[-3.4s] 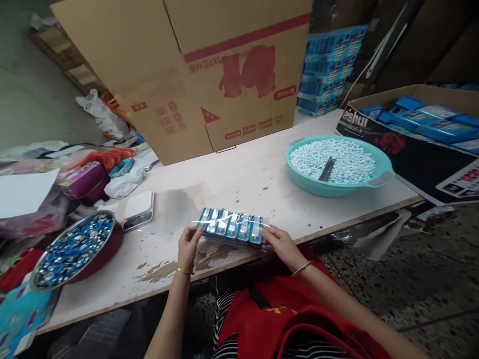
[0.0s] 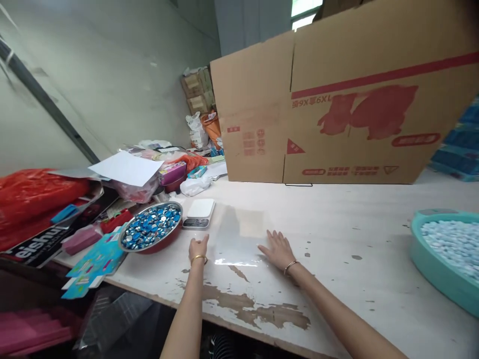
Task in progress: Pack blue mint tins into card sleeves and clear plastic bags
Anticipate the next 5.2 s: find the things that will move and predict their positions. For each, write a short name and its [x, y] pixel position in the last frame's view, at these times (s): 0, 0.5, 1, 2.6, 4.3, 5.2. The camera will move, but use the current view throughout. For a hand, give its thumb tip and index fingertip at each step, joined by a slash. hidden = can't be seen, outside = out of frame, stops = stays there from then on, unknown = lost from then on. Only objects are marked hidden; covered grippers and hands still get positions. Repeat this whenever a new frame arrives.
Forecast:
stack of clear plastic bags: [239, 236] [244, 234] [245, 231] [91, 264] hidden hidden
left hand: [208, 237]/[204, 239] [220, 242]/[219, 241] [223, 229]/[211, 233] [95, 264]/[75, 272] [329, 232]/[326, 225] outside
right hand: [259, 247]/[268, 231] [260, 247]/[268, 232] [263, 250]/[269, 238] [261, 262]/[270, 243] unknown

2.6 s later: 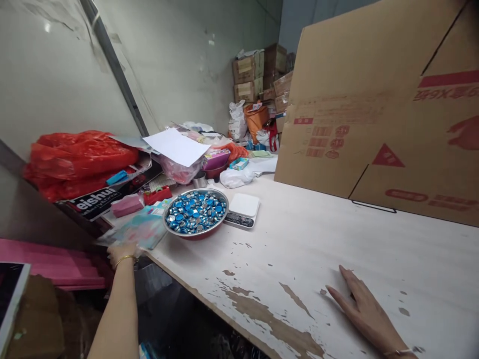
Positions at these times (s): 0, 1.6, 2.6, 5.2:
teal basin of white mints: outside outside outside [394, 269]
left hand: [141, 233]/[123, 235] outside unknown

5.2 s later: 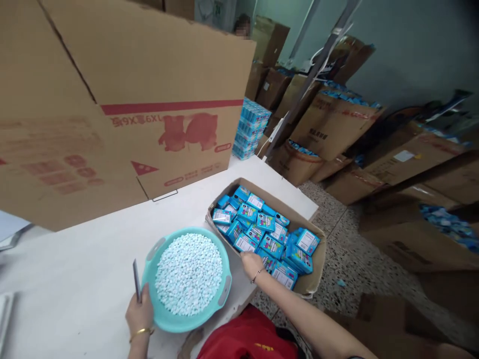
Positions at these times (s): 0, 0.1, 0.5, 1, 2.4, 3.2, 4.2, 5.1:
teal basin of white mints: [188, 277] [174, 294] [173, 302] [176, 297] stops
narrow metal scoop: [137, 281] [115, 299] [122, 299] [144, 334] [170, 300] [160, 308] [173, 290] [178, 294]
cardboard tray of blue tins: hidden [266, 240] [277, 239] stops
blue mint tin: hidden hidden hidden [264, 227] [194, 280] [205, 264] [187, 282] [208, 259]
left hand: [147, 286]/[149, 295] [126, 303]/[128, 312] [122, 323]/[120, 325] [137, 352]/[133, 350] [168, 313]/[167, 302] [155, 316]/[157, 316] [166, 304]/[167, 310] [174, 304]/[173, 299]

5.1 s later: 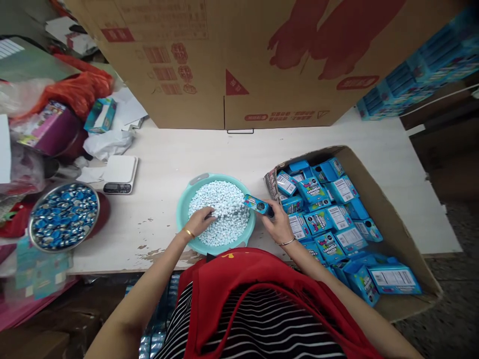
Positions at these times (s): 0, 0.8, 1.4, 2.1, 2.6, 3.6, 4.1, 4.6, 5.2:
narrow metal scoop: [219, 212] [227, 211] [216, 211] [222, 210] [236, 208] [173, 125] [207, 219] [220, 212] [224, 208]
blue mint tin: [257, 205] [236, 211] [260, 204] [234, 209] [235, 216] [174, 132] [174, 138] stops
blue mint tin: hidden hidden hidden hidden hidden [299, 177] [273, 210] [263, 210] [235, 211]
left hand: [214, 217]/[215, 213] [211, 215]/[209, 216] [216, 215]/[219, 211] [213, 217]/[217, 210] [227, 224]/[230, 199] [175, 132]/[168, 123] [204, 223]/[205, 224] [215, 217]/[217, 214] [214, 216]/[219, 213]
right hand: [262, 214]/[261, 202] [246, 218]/[239, 207] [264, 213]/[265, 202] [246, 218]/[237, 207] [237, 221]/[233, 207] [288, 180]/[313, 165] [282, 201]/[269, 198] [264, 217]/[266, 207] [243, 219]/[235, 208]

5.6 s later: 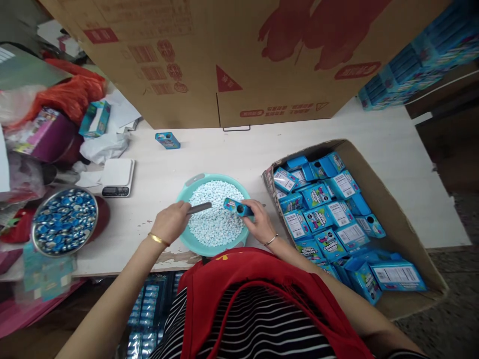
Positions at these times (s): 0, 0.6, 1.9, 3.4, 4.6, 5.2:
narrow metal scoop: [200, 207] [217, 213] [215, 210] [216, 215] [235, 197] [170, 141]
blue mint tin: [237, 207] [253, 203] [253, 202] [252, 202] [225, 205] [168, 147]
left hand: [191, 214]/[191, 213] [210, 220]/[212, 215] [216, 215]/[218, 210] [216, 220]/[219, 215] [222, 212]/[227, 198] [165, 149]/[165, 145]
right hand: [245, 216]/[240, 205] [256, 211]/[256, 201] [256, 210]/[257, 199] [256, 211]/[255, 199] [231, 214]/[228, 201] [311, 170]/[320, 159]

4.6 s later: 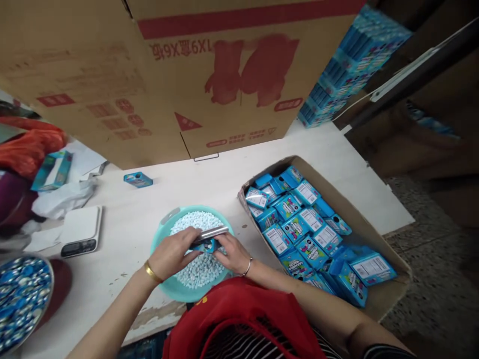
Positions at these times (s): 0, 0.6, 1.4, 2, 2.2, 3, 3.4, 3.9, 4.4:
narrow metal scoop: [212, 233] [143, 185] [182, 262] [198, 255] [203, 257] [197, 262] [178, 257] [202, 251] [196, 260]
blue mint tin: [204, 244] [142, 191] stops
pair of blue mint tins: hidden [282, 184] [239, 233] [240, 269] [235, 272] [212, 258] [220, 252] [226, 256] [212, 258]
left hand: [201, 253]/[204, 236] [138, 193]/[138, 189] [173, 272]/[178, 269] [201, 259]/[202, 252] [196, 264]/[196, 257] [183, 271]/[191, 273] [169, 266]/[172, 263] [198, 259]/[199, 251] [182, 272]/[185, 270]
right hand: [212, 252]/[205, 239] [280, 187]/[286, 176] [247, 237]/[244, 223] [244, 258]/[232, 253] [242, 269]/[228, 269] [218, 267]/[210, 244] [220, 266]/[218, 238] [227, 268]/[223, 241] [215, 268]/[209, 244]

